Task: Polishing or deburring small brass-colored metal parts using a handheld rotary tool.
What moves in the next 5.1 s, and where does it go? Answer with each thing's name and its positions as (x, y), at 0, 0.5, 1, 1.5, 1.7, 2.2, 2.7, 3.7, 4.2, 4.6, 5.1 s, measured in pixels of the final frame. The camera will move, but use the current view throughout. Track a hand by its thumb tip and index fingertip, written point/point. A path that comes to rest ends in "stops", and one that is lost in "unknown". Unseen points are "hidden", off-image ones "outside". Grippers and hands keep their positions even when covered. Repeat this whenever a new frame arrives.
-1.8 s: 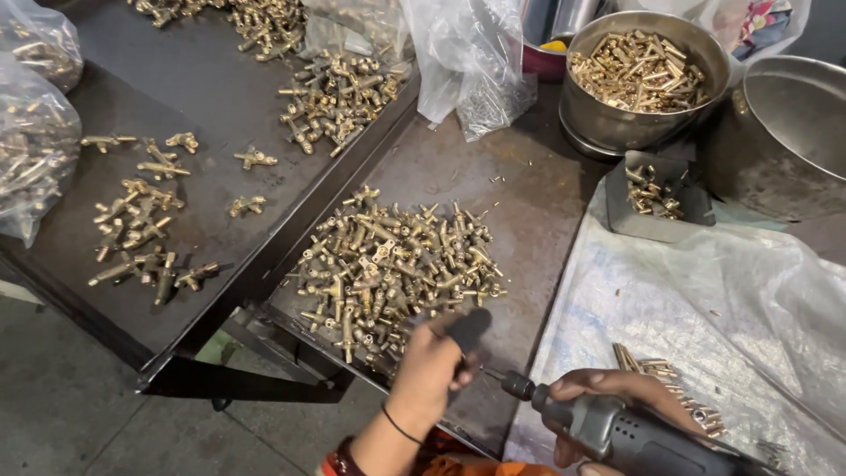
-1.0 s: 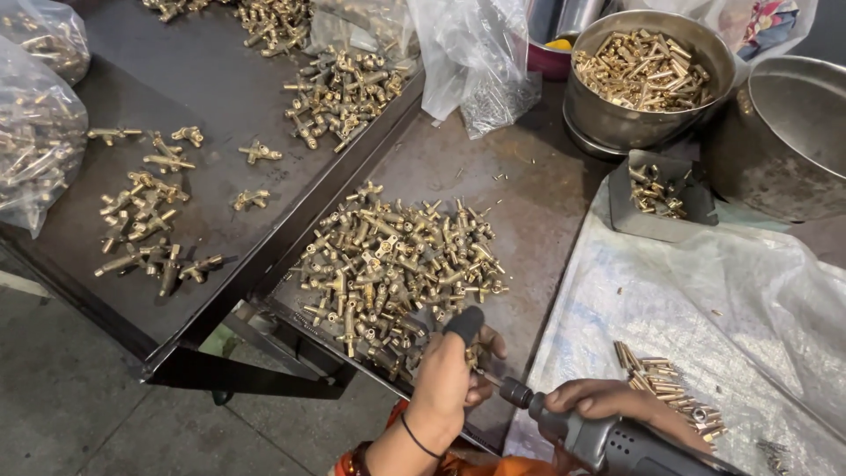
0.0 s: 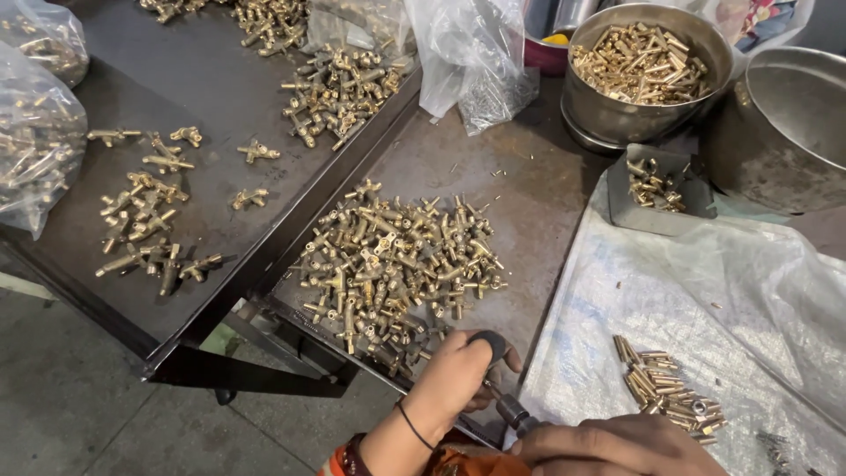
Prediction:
gray handheld rotary tool: (542, 439) (537, 436) (573, 444) (548, 448) (548, 449) (641, 438) (650, 431) (639, 403) (600, 379) (599, 379) (643, 387)
small brass valve fitting: (485, 372) (483, 373) (216, 189) hidden hidden hidden hidden hidden hidden hidden hidden
small brass valve fitting: hidden hidden hidden hidden (380, 259) (475, 365) (468, 360) (425, 318) hidden hidden hidden
small brass valve fitting: hidden hidden hidden hidden hidden hidden hidden hidden hidden (326, 246) (464, 369)
left hand: (492, 349)/(511, 367) (491, 350)/(512, 367) (305, 242)/(280, 205) (370, 260)/(374, 238) (364, 240)/(378, 241) (476, 334)/(493, 361) (469, 319)/(498, 348) (417, 302)/(435, 308) (359, 273)/(355, 244) (331, 248)/(332, 231) (457, 329)/(479, 352)
right hand: outside/(541, 461) outside/(548, 471) (544, 450)/(535, 415) (543, 461)/(517, 431) (541, 464)/(519, 434) (632, 424)/(587, 401) (600, 447)/(609, 388) (579, 420)/(579, 364) (555, 404)/(548, 359) (565, 403)/(548, 362) (598, 407)/(587, 351)

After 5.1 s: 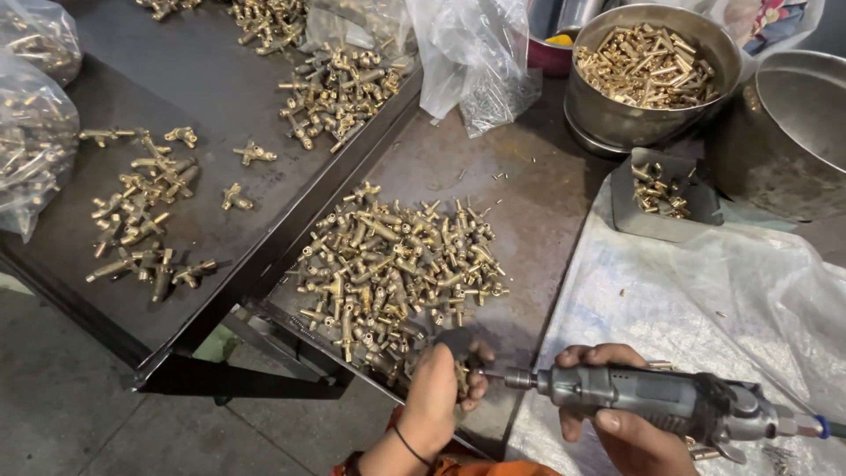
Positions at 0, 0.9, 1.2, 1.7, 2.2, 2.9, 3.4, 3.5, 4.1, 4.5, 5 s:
gray handheld rotary tool: (648, 397) (628, 383) (628, 383) (621, 374) (615, 368) (621, 371) (652, 396) (648, 396) (630, 433) (611, 451) (648, 413)
small brass valve fitting: (464, 374) (466, 375) (469, 376) (437, 330) (186, 186) stops
small brass valve fitting: hidden hidden hidden hidden hidden (470, 346) (461, 362) (465, 361) (468, 364) (472, 375) (474, 372)
left hand: (456, 334)/(479, 357) (459, 356)/(486, 342) (463, 365)/(487, 342) (424, 324)/(435, 321) (365, 287)/(370, 257) (459, 322)/(482, 320) (459, 335)/(484, 349) (462, 334)/(488, 350) (472, 338)/(491, 354) (477, 345)/(497, 358) (469, 354)/(486, 354)
right hand: (601, 417)/(590, 358) (594, 394)/(574, 352) (597, 392)/(576, 351) (581, 373)/(571, 346) (577, 369)/(565, 342) (578, 374)/(567, 344) (611, 407)/(602, 353) (604, 412)/(596, 357) (566, 444)/(573, 390) (566, 460)/(560, 428) (576, 442)/(577, 384)

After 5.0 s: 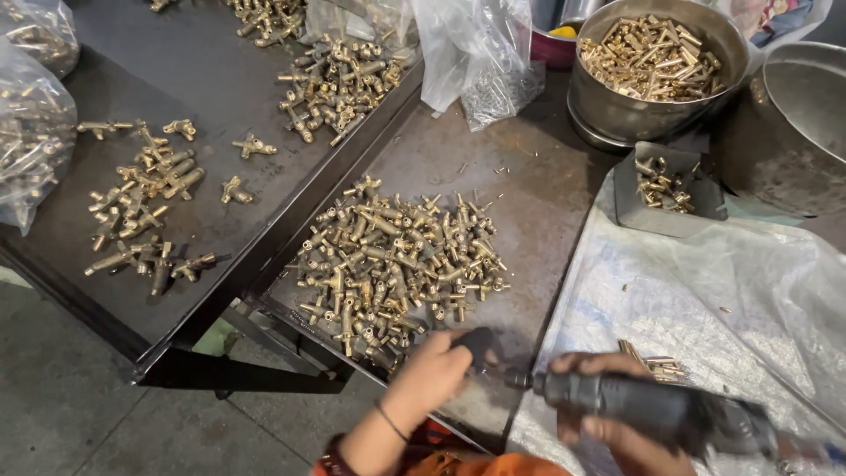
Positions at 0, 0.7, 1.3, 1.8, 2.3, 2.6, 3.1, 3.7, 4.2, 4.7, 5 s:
gray handheld rotary tool: (648, 407) (626, 368) (630, 365) (653, 402) (639, 419) (614, 438) (598, 447) (615, 442) (552, 456) (567, 467) (655, 389)
small brass valve fitting: (473, 366) (187, 191) stops
small brass valve fitting: hidden hidden (395, 290) (469, 360) (469, 355) (471, 361) (477, 361) (470, 359) (481, 369) (479, 368) (442, 336)
left hand: (469, 348)/(486, 348) (339, 306)/(345, 263) (397, 272)/(408, 278) (472, 331)/(489, 350) (463, 327)/(483, 342) (469, 334)/(491, 344) (472, 338)/(494, 347) (471, 329)/(493, 346) (488, 342)/(506, 359) (486, 340)/(505, 358) (440, 310)/(458, 318)
right hand: (576, 436)/(577, 379) (585, 372)/(579, 339) (584, 372)/(580, 338) (611, 422)/(603, 360) (576, 428)/(583, 376) (559, 447)/(569, 399) (543, 455)/(551, 417) (560, 452)/(569, 403) (557, 468)/(541, 454) (563, 466)/(544, 452) (588, 405)/(590, 361)

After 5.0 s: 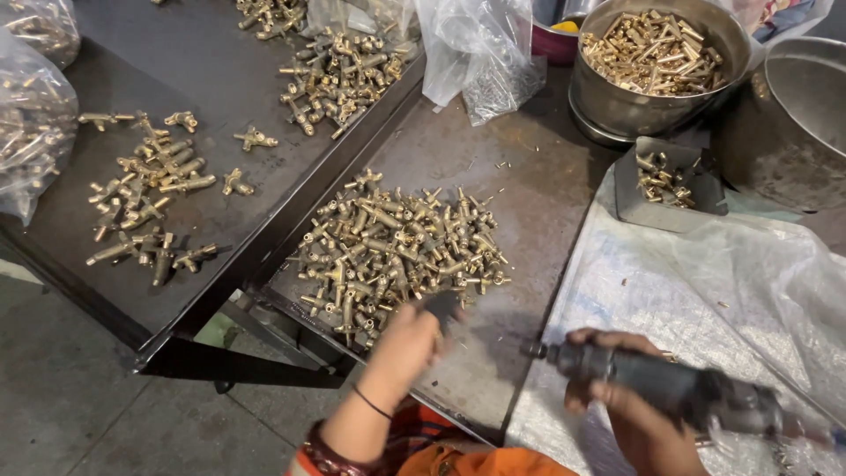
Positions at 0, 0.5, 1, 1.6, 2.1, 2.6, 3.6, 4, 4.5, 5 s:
gray handheld rotary tool: (654, 383) (624, 354) (635, 356) (632, 364) (644, 402) (641, 388) (633, 377) (632, 360) (626, 366) (622, 369)
small brass valve fitting: (443, 331) (189, 195) (189, 195) (189, 195) (189, 195) (189, 195) (189, 195) (189, 195) hidden hidden
small brass valve fitting: hidden hidden (357, 246) (483, 366) (476, 354) (466, 352) (483, 362) (336, 226) (205, 176) (205, 176)
left hand: (441, 305)/(459, 313) (381, 296)/(388, 251) (396, 276)/(382, 231) (492, 335)/(501, 341) (475, 326)/(495, 349) (455, 317)/(480, 333) (475, 353)/(500, 338) (318, 234)/(339, 236) (399, 316)/(383, 273) (417, 306)/(430, 292)
right hand: (587, 400)/(589, 357) (592, 354)/(578, 329) (598, 355)/(579, 330) (590, 366)/(584, 333) (593, 415)/(592, 359) (587, 403)/(583, 353) (594, 379)/(571, 343) (595, 351)/(577, 335) (590, 360)/(570, 341) (587, 365)/(580, 341)

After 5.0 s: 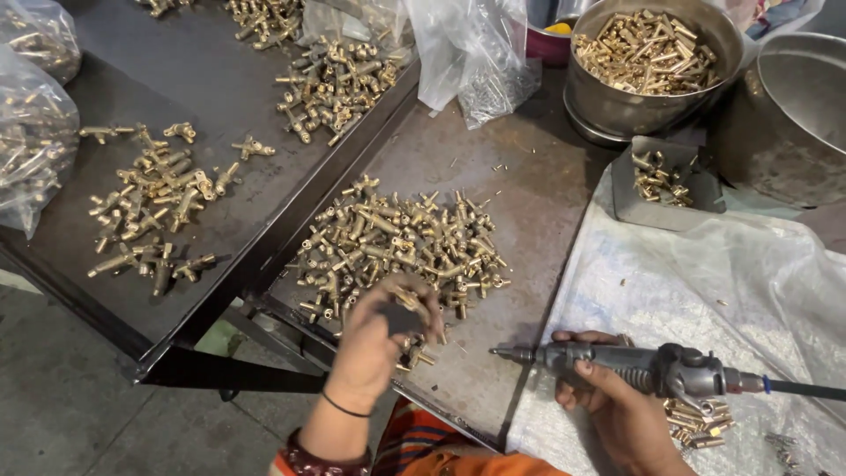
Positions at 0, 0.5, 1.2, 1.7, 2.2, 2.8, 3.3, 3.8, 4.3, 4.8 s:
gray handheld rotary tool: (621, 366) (649, 406) (637, 382) (636, 377) (627, 362) (617, 360) (618, 358) (638, 367) (647, 400) (632, 385)
small brass valve fitting: (411, 304) (468, 359) (464, 361) (471, 370) (397, 271) (208, 199) stops
small brass valve fitting: hidden hidden hidden hidden hidden hidden (370, 267) (433, 348) (464, 353) (453, 356)
left hand: (415, 307)/(427, 293) (466, 325)/(489, 350) (463, 331)/(496, 338) (464, 364)/(502, 341) (373, 263)/(398, 264) (371, 279)/(382, 233) (362, 295)/(366, 257) (429, 313)/(439, 333) (454, 316)/(480, 343) (440, 318)/(469, 330)
right hand: (586, 363)/(579, 339) (592, 421)/(592, 361) (608, 392)/(590, 345) (610, 383)/(586, 345) (591, 361)/(582, 337) (586, 359)/(570, 339) (585, 358)/(570, 339) (595, 374)/(585, 342) (593, 418)/(592, 356) (598, 400)/(582, 348)

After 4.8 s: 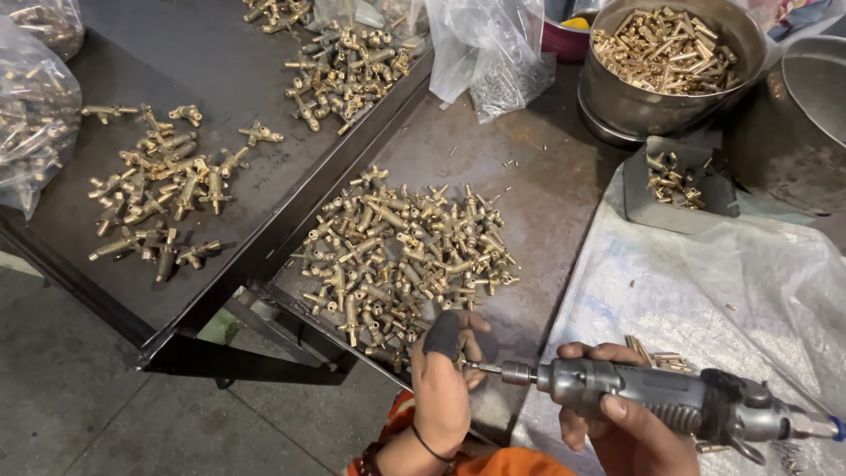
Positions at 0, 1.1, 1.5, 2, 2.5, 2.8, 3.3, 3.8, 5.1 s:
gray handheld rotary tool: (648, 395) (656, 417) (642, 437) (563, 450) (547, 447) (546, 446) (625, 442) (604, 432) (597, 439)
small brass valve fitting: (461, 357) (468, 357) (472, 364) (480, 373) (481, 377) (485, 378) (414, 306) (190, 210) (190, 210)
left hand: (451, 317)/(480, 331) (455, 312)/(491, 327) (464, 328)/(493, 326) (481, 343)/(511, 348) (486, 343)/(514, 354) (489, 345)/(516, 358) (394, 286)/(415, 286) (345, 276)/(330, 250) (357, 256)/(360, 231)
right hand: (612, 409)/(596, 355) (608, 431)/(604, 367) (587, 447)/(600, 389) (580, 472)/(566, 465) outside/(540, 460) outside/(546, 465) (563, 451)/(558, 413) (551, 433)/(556, 391) (548, 444)/(547, 401)

